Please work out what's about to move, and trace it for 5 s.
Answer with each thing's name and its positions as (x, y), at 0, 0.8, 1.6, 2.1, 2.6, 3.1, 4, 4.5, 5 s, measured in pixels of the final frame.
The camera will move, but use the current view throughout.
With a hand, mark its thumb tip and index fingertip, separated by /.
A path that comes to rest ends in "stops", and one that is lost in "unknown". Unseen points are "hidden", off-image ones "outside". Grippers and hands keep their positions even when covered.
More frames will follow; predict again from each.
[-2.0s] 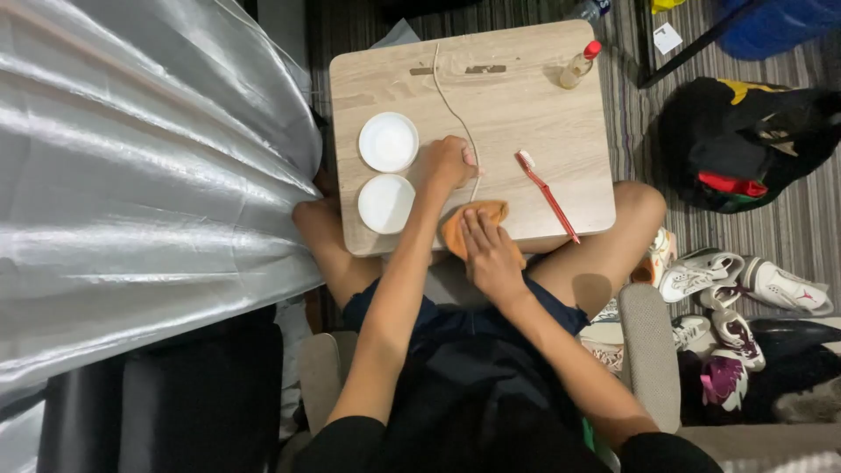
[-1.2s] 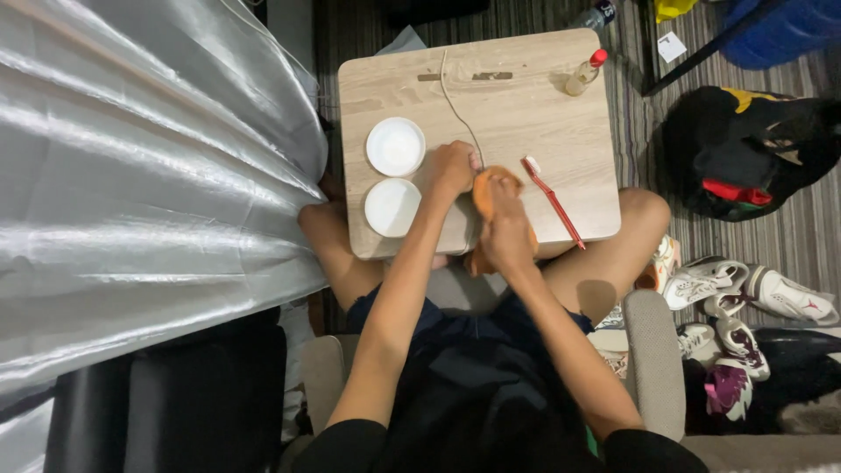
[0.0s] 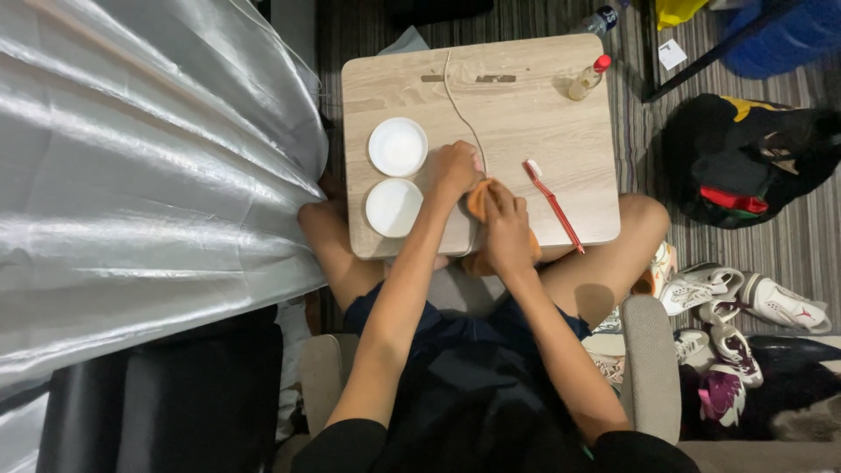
orange cloth: (489, 217) (482, 260) (506, 248) (522, 251) (511, 247) (522, 253) (526, 242) (525, 242) (523, 259)
right hand: (491, 217)/(483, 192) (479, 254)/(474, 243) (492, 192)/(486, 185) (480, 227)/(481, 229) (492, 189)/(492, 186) (471, 231)/(472, 234) (474, 218)/(474, 218) (478, 221)/(475, 218) (469, 238)/(466, 238)

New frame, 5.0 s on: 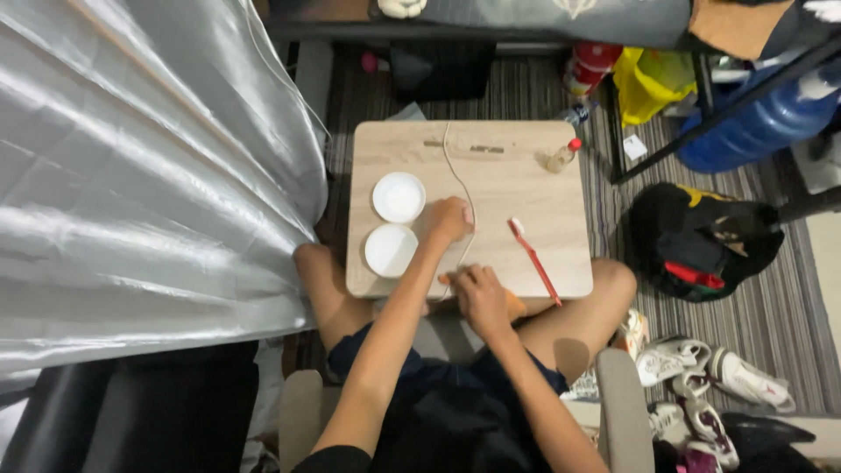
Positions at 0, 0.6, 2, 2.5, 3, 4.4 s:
orange cloth: (507, 304) (488, 346) (504, 170) stops
red toothbrush: (535, 260) (535, 260) (535, 260) (535, 260) (535, 260) (478, 273)
white plastic bowl: (392, 250) (392, 250) (392, 250) (392, 250) (392, 250) (402, 230)
left hand: (474, 228)/(467, 225) (473, 227)/(469, 227) (475, 232)/(471, 229) (471, 234)/(468, 231) (477, 234)/(469, 234) (429, 262)/(375, 229)
right hand: (458, 282)/(455, 283) (504, 314)/(499, 310) (518, 214)/(534, 190) unknown

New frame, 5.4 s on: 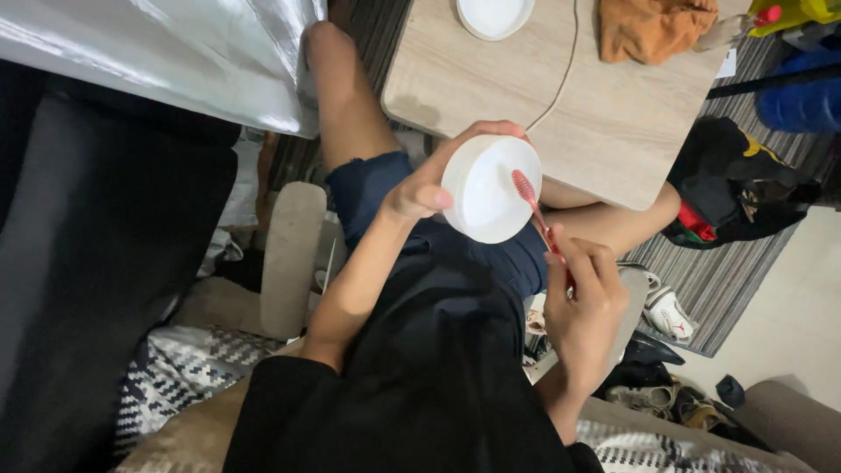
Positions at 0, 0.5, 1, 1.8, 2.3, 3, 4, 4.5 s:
red toothbrush: (543, 229) (531, 247) (545, 240) (514, 235) (535, 227) (563, 224) (610, 210) (602, 209)
white plastic bowl: (493, 188) (501, 191) (507, 191) (476, 171) (430, 110) outside outside outside
left hand: (448, 209)/(520, 127) (460, 194)/(544, 129) (463, 193)/(549, 126) (426, 181)/(495, 102) (413, 129)/(404, 66) (520, 21)/outside (526, 132)/(540, 117) (537, 144)/(552, 108)
right hand: (552, 252)/(554, 231) (547, 269)/(545, 247) (556, 267)/(552, 244) (523, 262)/(524, 235) (547, 252)/(547, 224) (567, 246)/(573, 217) (605, 235)/(618, 211) (596, 234)/(610, 208)

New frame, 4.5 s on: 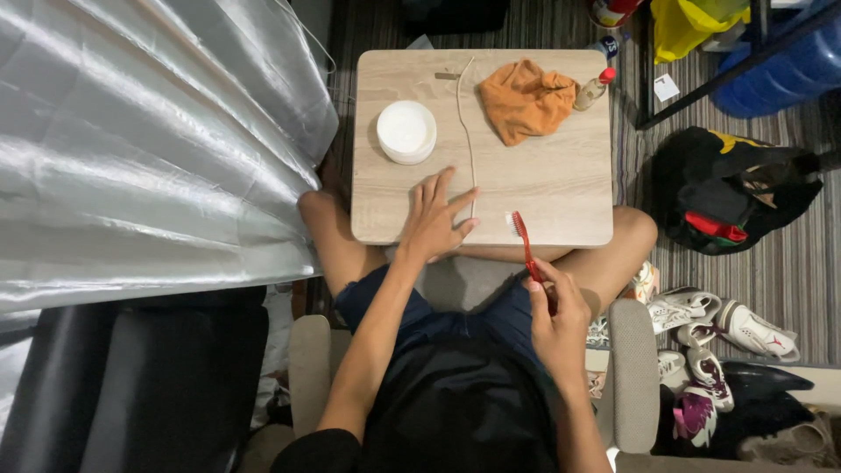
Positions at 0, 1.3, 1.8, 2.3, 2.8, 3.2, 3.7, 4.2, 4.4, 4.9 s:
red toothbrush: (530, 259) (510, 244) (500, 249) (499, 227) (506, 239) (511, 204) (508, 233) (504, 224) (503, 243) (503, 214)
left hand: (476, 224)/(477, 195) (480, 236)/(479, 181) (480, 244)/(478, 178) (477, 243)/(475, 172) stops
right hand: (535, 281)/(536, 257) (516, 259)/(516, 245) (510, 259)/(510, 251) (508, 239)/(510, 238) (518, 250)/(517, 245) (521, 210)/(520, 207) (521, 240)/(519, 234) (516, 238)/(514, 235) (516, 254)/(514, 250) (515, 223)/(514, 221)

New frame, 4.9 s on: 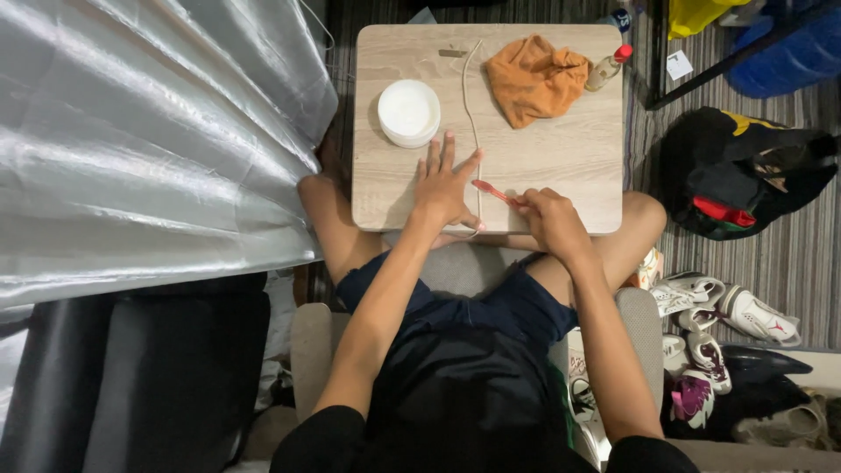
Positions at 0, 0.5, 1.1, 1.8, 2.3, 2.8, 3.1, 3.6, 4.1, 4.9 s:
red toothbrush: (507, 200) (510, 208) (512, 221) (510, 220) (509, 208) (503, 204) (498, 215) (497, 231) (493, 202) (495, 210)
right hand: (519, 209)/(519, 207) (525, 216)/(520, 213) (528, 228)/(522, 223) (523, 229)/(520, 225) (523, 222)/(525, 218) (515, 220)/(516, 215) (507, 232)/(510, 222) (507, 252)/(503, 239) (500, 222)/(500, 217) (501, 226)/(501, 223)

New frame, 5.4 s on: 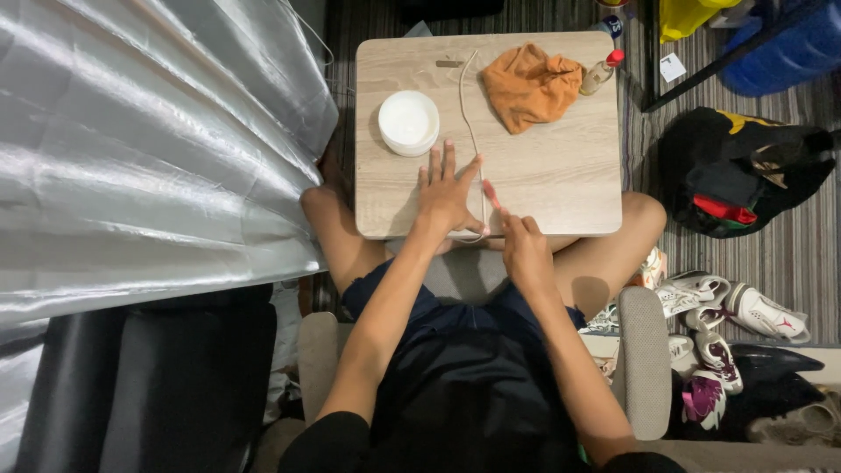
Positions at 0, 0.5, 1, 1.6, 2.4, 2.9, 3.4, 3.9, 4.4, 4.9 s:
red toothbrush: (499, 210) (498, 238) (497, 213) (500, 233) (499, 233) (503, 224) (498, 220) (497, 194) (501, 218) (496, 198)
right hand: (507, 227)/(504, 221) (509, 255)/(503, 243) (505, 230)/(501, 222) (511, 247)/(505, 240) (510, 247)/(505, 239) (511, 242)/(509, 236) (507, 238)/(503, 231) (503, 210)/(503, 207) (508, 233)/(506, 230) (506, 216)/(502, 207)

